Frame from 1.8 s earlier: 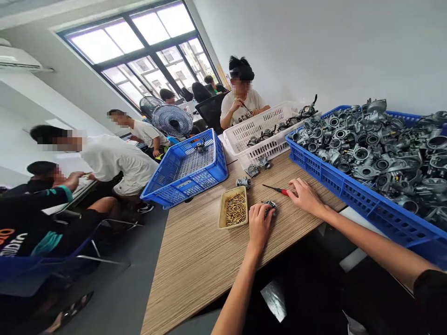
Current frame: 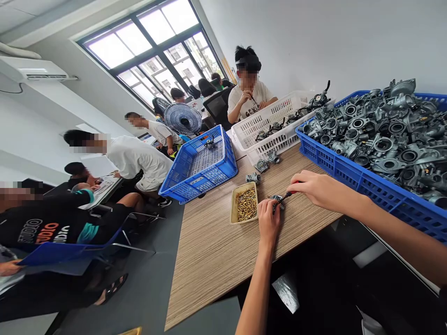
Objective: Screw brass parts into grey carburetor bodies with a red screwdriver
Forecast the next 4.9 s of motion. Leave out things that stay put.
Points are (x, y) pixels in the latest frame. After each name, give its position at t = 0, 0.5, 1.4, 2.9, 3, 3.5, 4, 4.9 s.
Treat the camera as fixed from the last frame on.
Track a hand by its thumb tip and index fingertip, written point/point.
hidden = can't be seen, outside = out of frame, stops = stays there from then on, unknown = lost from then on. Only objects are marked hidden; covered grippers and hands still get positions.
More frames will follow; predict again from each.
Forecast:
right hand: (304, 189)/(289, 196) (304, 189)/(291, 194) (299, 198)/(301, 194) stops

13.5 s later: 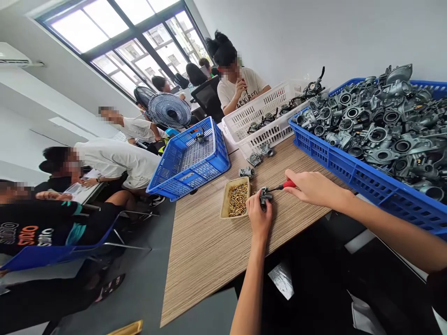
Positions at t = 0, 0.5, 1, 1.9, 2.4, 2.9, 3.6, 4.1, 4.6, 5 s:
red-handled screwdriver: (284, 185) (284, 186) (283, 188) (282, 188) (283, 186) (283, 187) (283, 185) (283, 184) (285, 178) (287, 174)

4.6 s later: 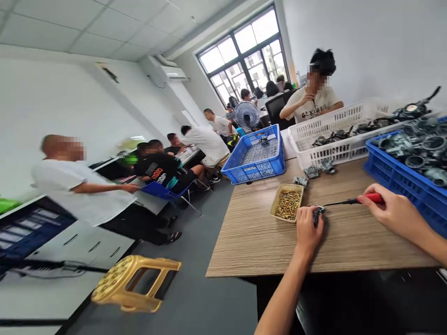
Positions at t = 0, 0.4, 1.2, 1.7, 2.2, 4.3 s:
red-handled screwdriver: (352, 202) (354, 198) (339, 202) stops
left hand: (319, 216)/(319, 209) (320, 217)/(319, 211) (321, 217)/(321, 214) (322, 218)/(321, 215) (320, 219)/(321, 213) (319, 221)/(322, 220)

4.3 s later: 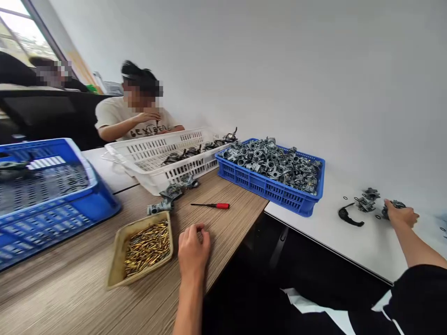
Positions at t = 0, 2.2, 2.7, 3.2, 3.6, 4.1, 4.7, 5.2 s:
grey carburetor body: hidden hidden hidden hidden hidden hidden (271, 148) (242, 171)

